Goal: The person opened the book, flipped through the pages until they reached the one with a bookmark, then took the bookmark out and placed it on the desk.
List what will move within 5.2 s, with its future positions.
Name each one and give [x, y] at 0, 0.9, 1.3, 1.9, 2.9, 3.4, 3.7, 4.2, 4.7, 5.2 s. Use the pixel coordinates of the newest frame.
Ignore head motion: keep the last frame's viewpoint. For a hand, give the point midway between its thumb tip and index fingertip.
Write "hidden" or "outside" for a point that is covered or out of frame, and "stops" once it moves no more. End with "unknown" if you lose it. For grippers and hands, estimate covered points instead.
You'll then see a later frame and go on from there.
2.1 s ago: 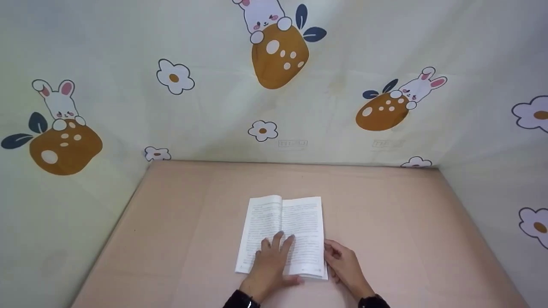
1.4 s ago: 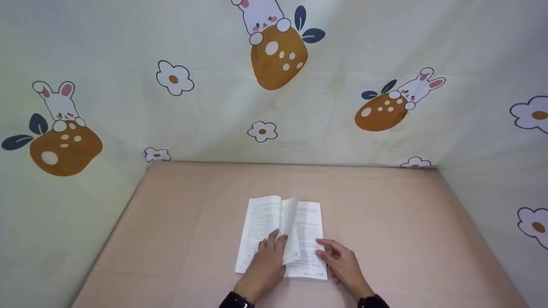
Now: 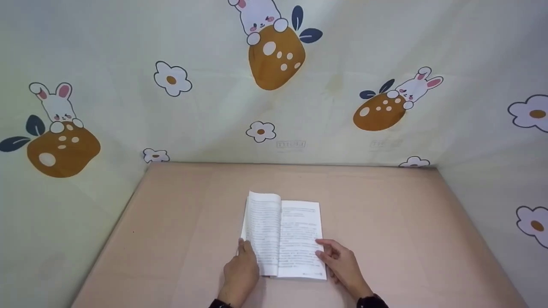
left hand: [245, 253] [269, 254] [277, 255] [291, 258] [297, 258] [297, 258] [297, 258] [298, 261] [296, 258] [292, 253]

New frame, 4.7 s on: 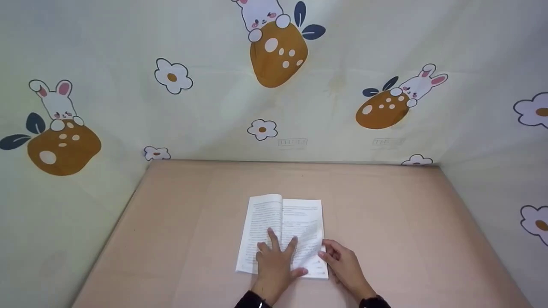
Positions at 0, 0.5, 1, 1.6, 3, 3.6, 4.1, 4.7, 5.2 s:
left hand: [298, 257] [293, 252] [284, 252] [271, 250] [274, 260] [282, 257] [296, 255] stops

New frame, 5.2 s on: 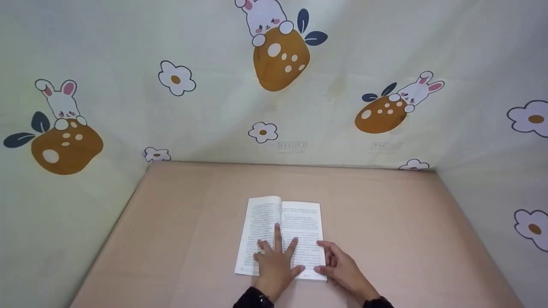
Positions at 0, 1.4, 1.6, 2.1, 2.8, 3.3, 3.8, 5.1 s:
left hand: [297, 256] [299, 260] [297, 258] [293, 252] [291, 243] [287, 245] [282, 246] [256, 255]

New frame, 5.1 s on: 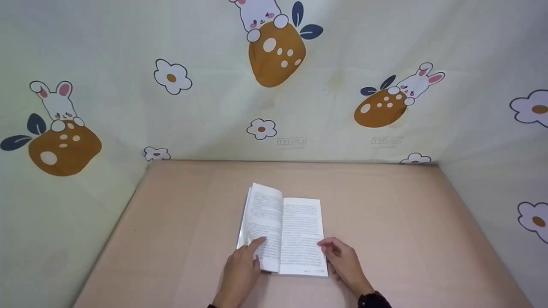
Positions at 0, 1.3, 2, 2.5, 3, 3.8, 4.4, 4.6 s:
left hand: [256, 252] [279, 255] [288, 262] [289, 264] [298, 266] [293, 258] [274, 249] [270, 250]

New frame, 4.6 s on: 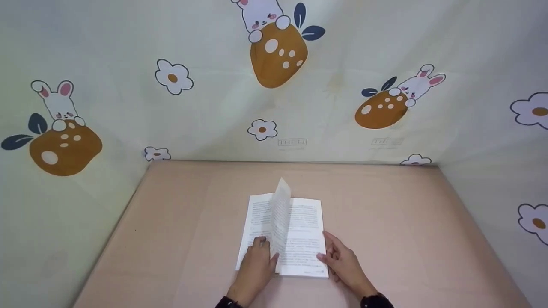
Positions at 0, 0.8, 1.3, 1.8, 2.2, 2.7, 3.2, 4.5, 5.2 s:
left hand: [270, 251] [267, 252] [255, 260] [252, 248] [273, 252] [275, 252] [292, 256] [297, 265] [294, 265]

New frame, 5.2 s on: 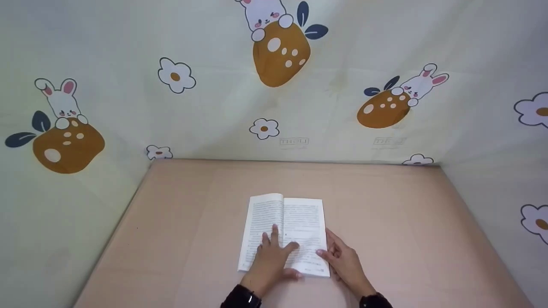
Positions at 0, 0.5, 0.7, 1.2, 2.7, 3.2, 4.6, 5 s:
left hand: [295, 264] [293, 262] [291, 259] [275, 241] [248, 245] [272, 250] [300, 257] [300, 257]
right hand: [318, 241] [322, 237] [322, 236] [320, 240] [319, 241] [319, 242] [315, 254] [316, 251]

